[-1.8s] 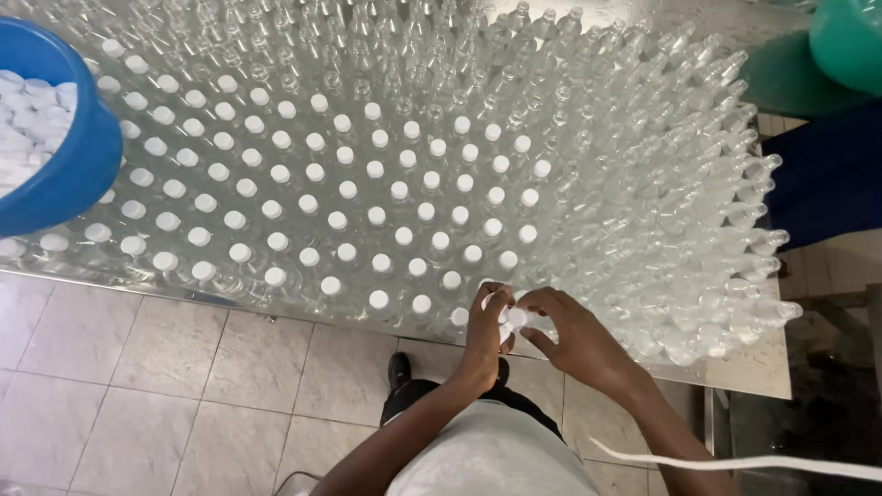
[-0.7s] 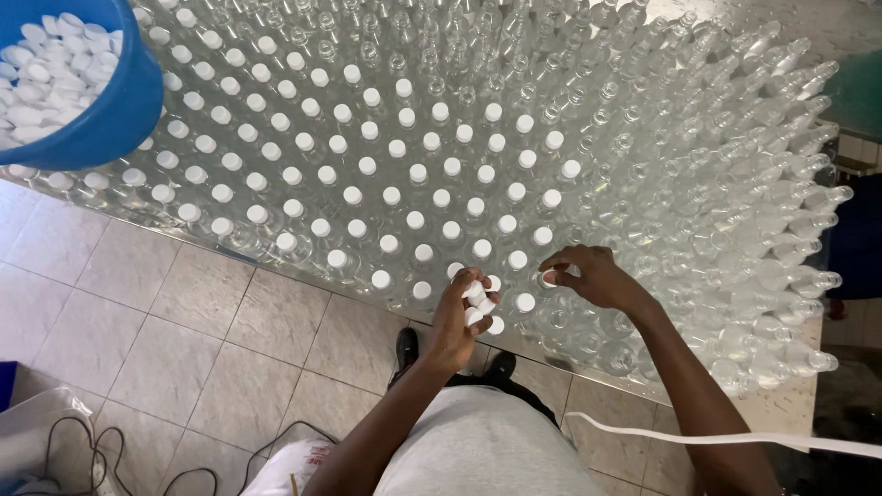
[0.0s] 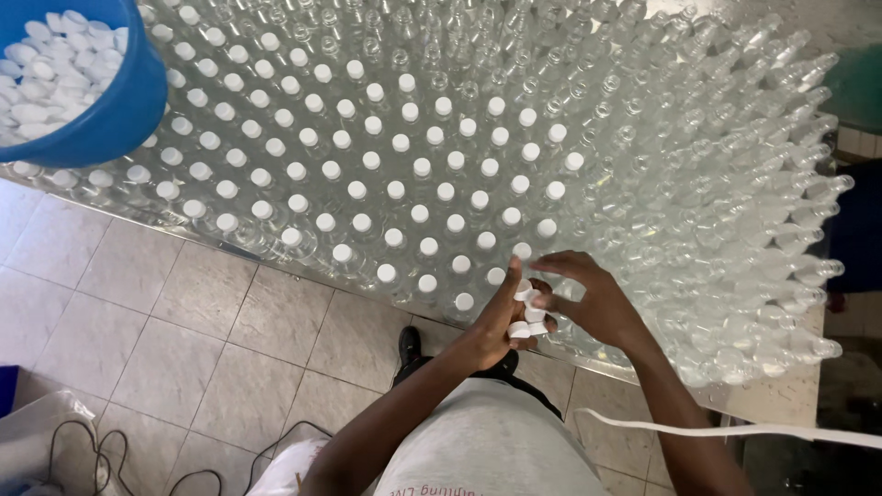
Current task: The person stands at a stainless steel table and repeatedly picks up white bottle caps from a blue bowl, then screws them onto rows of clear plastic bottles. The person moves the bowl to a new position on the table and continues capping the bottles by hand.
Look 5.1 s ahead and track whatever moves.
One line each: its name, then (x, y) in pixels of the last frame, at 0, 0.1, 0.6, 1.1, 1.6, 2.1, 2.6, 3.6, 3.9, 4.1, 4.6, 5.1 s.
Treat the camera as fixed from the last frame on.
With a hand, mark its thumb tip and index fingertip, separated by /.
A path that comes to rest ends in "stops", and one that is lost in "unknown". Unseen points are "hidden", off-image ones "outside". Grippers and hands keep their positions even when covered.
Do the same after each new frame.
handful of white bottle caps: (528, 316) (539, 323) (498, 297) (499, 297) (515, 293) (536, 313) (519, 298) (525, 304) (532, 319) (530, 317) (501, 298) (483, 290)
white bottle cap: (525, 291) (537, 294) (569, 310) stops
white bottle cap: hidden hidden hidden hidden hidden (551, 300) (595, 261) stops
white bottle cap: hidden hidden hidden hidden hidden hidden hidden hidden (539, 298) (538, 303) (584, 224) (582, 224)
left hand: (512, 257)/(546, 297) (524, 253)/(560, 303) (503, 262)/(503, 272) (501, 266)/(502, 273) (528, 281)/(516, 268) (553, 294)/(547, 284) (530, 277)/(524, 270) (524, 267)/(535, 278) (536, 273)/(542, 285) (533, 269)/(536, 278) (508, 258)/(512, 258) (487, 261)/(490, 256)
right hand: (533, 302)/(533, 265) (537, 306)/(535, 277) (559, 322)/(563, 303) (561, 314)/(557, 302) (563, 305)/(563, 286) (552, 327)/(549, 321) (589, 271)/(596, 251) (568, 277)/(572, 254) (547, 305)/(546, 293) (539, 315)/(540, 300) (573, 232)/(578, 211) (581, 219)/(577, 215)

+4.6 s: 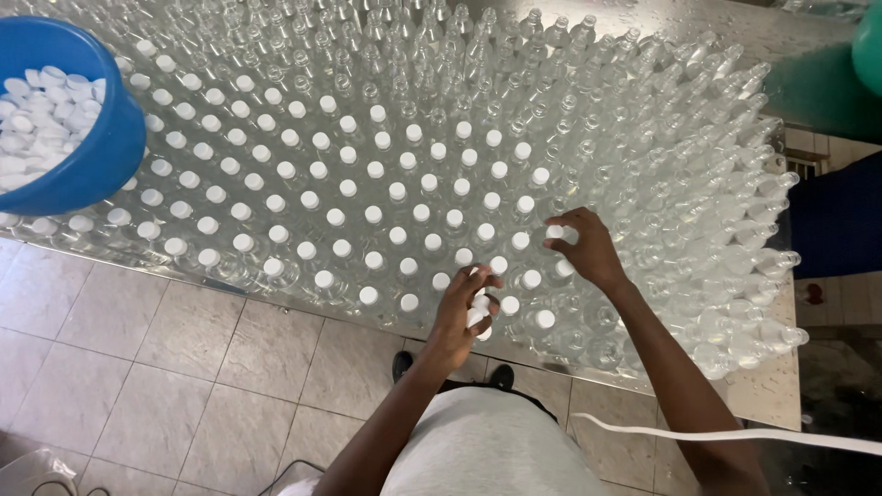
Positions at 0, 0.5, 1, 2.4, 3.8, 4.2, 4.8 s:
handful of white bottle caps: (478, 310) (461, 303) (476, 302) (445, 303) (507, 304) (446, 299) (410, 308)
white bottle cap: hidden hidden hidden hidden hidden (446, 301) (411, 305)
left hand: (482, 270)/(487, 270) (462, 275)/(465, 270) (488, 273)/(486, 269) (451, 288)/(453, 270) (518, 279)/(480, 242) (430, 264)/(446, 257) (402, 277)/(404, 267)
right hand: (544, 241)/(546, 221) (550, 229)/(547, 225) (548, 230)/(544, 226) (555, 203)/(557, 188) (513, 302)/(514, 286) (571, 171)/(576, 159) (563, 170)/(562, 167)

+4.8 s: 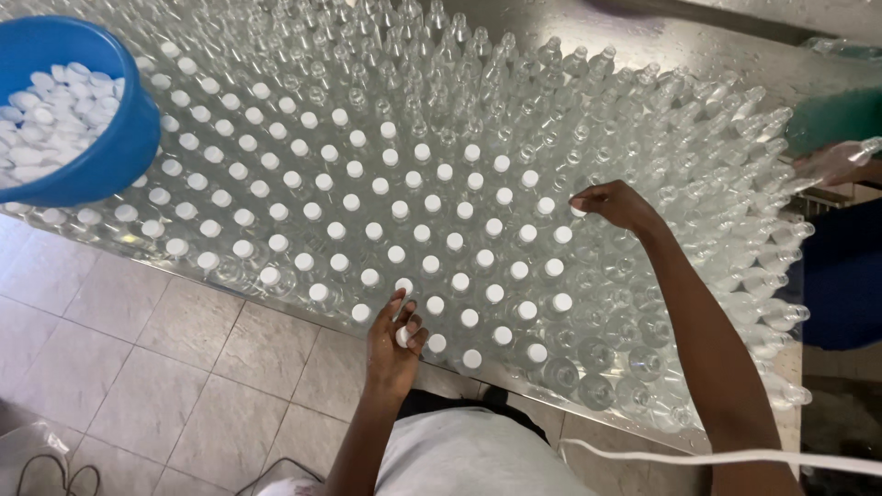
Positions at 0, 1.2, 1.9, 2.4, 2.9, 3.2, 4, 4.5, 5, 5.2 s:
handful of white bottle caps: hidden hidden hidden hidden (89, 143) (35, 110) (402, 260) (511, 330) (477, 307) (479, 306)
white bottle cap: (404, 335) (565, 184) stops
white bottle cap: hidden hidden hidden hidden hidden hidden (424, 238) (547, 314) (570, 382) (572, 383)
left hand: (398, 303)/(401, 293) (373, 299)/(375, 269) (141, 299)/(143, 271) (72, 171)/(7, 138) (141, 149)/(102, 127) (55, 106)/(9, 78) (409, 250)/(430, 228) (527, 323)/(541, 303) (485, 292)/(487, 279) (488, 292)/(491, 279)
right hand: (572, 205)/(571, 200) (561, 192)/(567, 175) (562, 185)/(556, 180) unknown

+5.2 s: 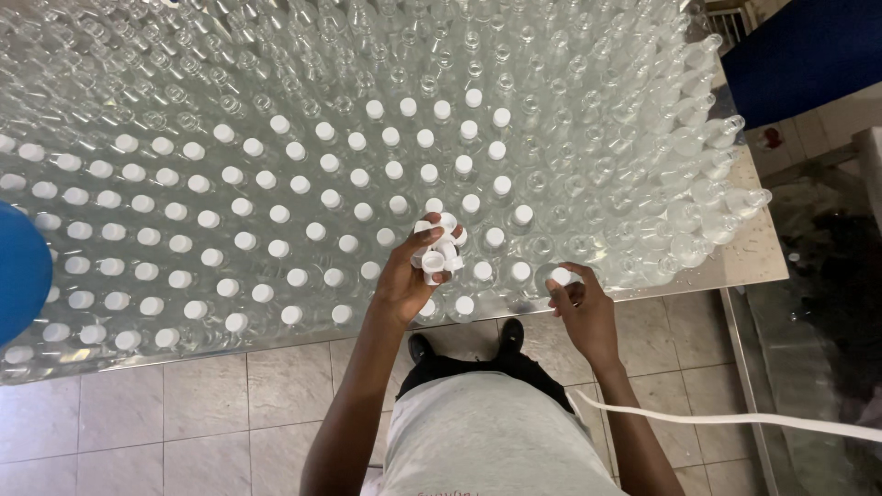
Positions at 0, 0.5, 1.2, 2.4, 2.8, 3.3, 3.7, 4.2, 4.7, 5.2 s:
handful of white bottle caps: (440, 248) (440, 253) (496, 294) (473, 291) (468, 288) (480, 279) (486, 277) (488, 279) (474, 283) (474, 280)
white bottle cap: hidden hidden (512, 269) (547, 239) stops
white bottle cap: hidden hidden hidden hidden hidden hidden (502, 275) (546, 252) (562, 212) (560, 210)
left hand: (441, 230)/(440, 217) (442, 237)/(443, 224) (504, 278)/(510, 261) (479, 273)/(481, 256) (475, 270)/(475, 254) (484, 259)/(486, 246) (491, 253)/(489, 244) (497, 258)/(495, 252) (483, 264)/(482, 253) (481, 262)/(480, 250)
right hand: (550, 283)/(561, 270) (560, 267)/(551, 265) (541, 282)/(548, 251) (541, 256)/(544, 231) (544, 248)/(542, 229) (539, 248)/(536, 237) (520, 290)/(508, 273) (556, 268)/(548, 245) (564, 215)/(557, 198) (559, 220)/(550, 207)

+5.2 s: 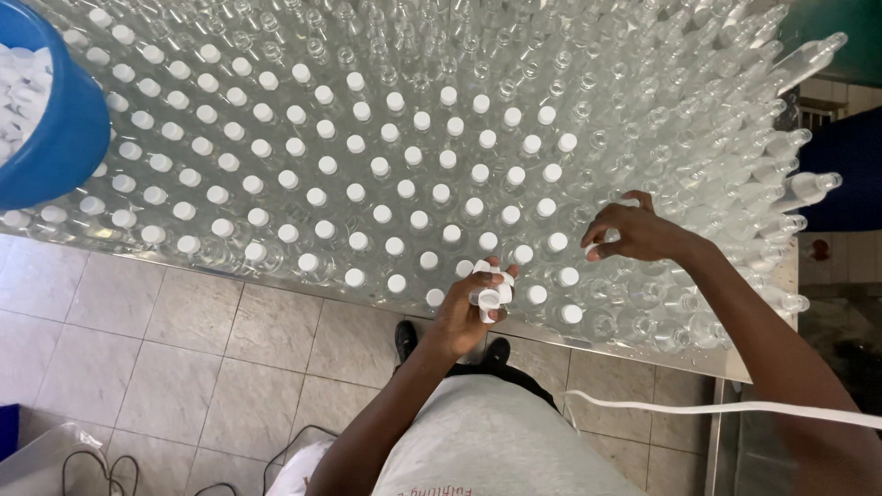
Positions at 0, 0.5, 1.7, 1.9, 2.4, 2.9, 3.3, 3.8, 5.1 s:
handful of white bottle caps: (491, 289) (500, 295) (493, 293) (502, 292) (495, 287) (496, 291) (477, 285) (471, 282) (489, 295)
white bottle cap: hidden hidden hidden hidden hidden (518, 281) (600, 169) (589, 173) (589, 174)
left hand: (504, 275)/(505, 263) (512, 276)/(509, 262) (505, 271)/(501, 266) (513, 268)/(514, 263) (499, 254)/(502, 255) (500, 258)/(500, 260) (480, 255)/(482, 255) (472, 253)/(473, 253) (481, 246)/(514, 260)
right hand: (588, 260)/(584, 245) (560, 269)/(559, 243) (576, 211)/(577, 201) (574, 216)/(570, 208) (532, 282)/(524, 269) (526, 282)/(509, 265) (589, 181)/(592, 155) (584, 176)/(583, 163) (497, 280)/(494, 269)

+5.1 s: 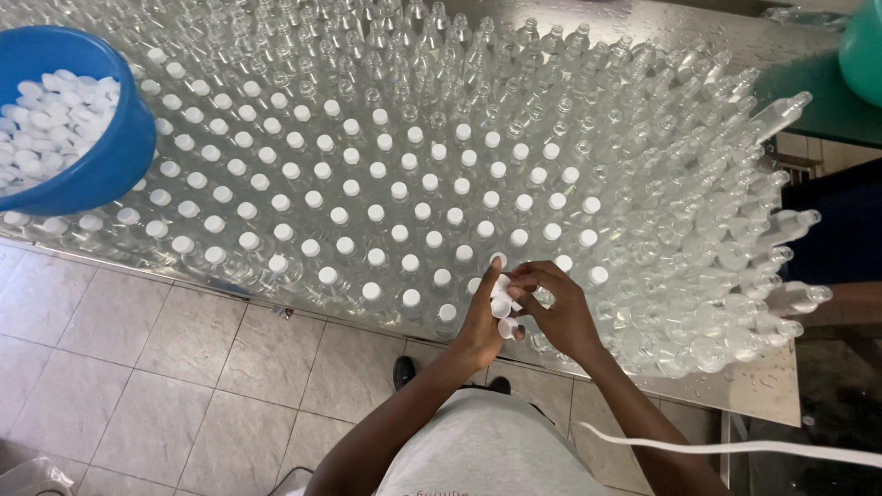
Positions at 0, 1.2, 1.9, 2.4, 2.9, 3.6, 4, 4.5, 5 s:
handful of white bottle caps: (504, 307) (513, 306) (514, 341) (541, 340) (521, 380) (527, 371) (538, 372) (563, 372) (568, 386)
white bottle cap: (504, 285) (606, 172) stops
white bottle cap: hidden hidden hidden hidden (551, 337) (620, 348) (618, 344) (617, 343) hidden
white bottle cap: hidden hidden hidden hidden hidden hidden hidden (579, 357) (602, 370)
left hand: (499, 260)/(528, 276) (517, 271)/(524, 287) (502, 308)/(516, 319) (534, 292)/(556, 323) (539, 337)/(539, 366) (539, 355)/(542, 345) (548, 354)/(551, 345) (577, 353)/(580, 343) (588, 364)/(596, 354)
right hand: (512, 293)/(510, 282) (599, 178)/(605, 166) (597, 168)/(593, 165) (555, 283)/(543, 276) (557, 340)/(551, 320) (608, 361)/(618, 334) (612, 347)/(608, 338) (617, 344)/(619, 324) (605, 383)/(591, 360)

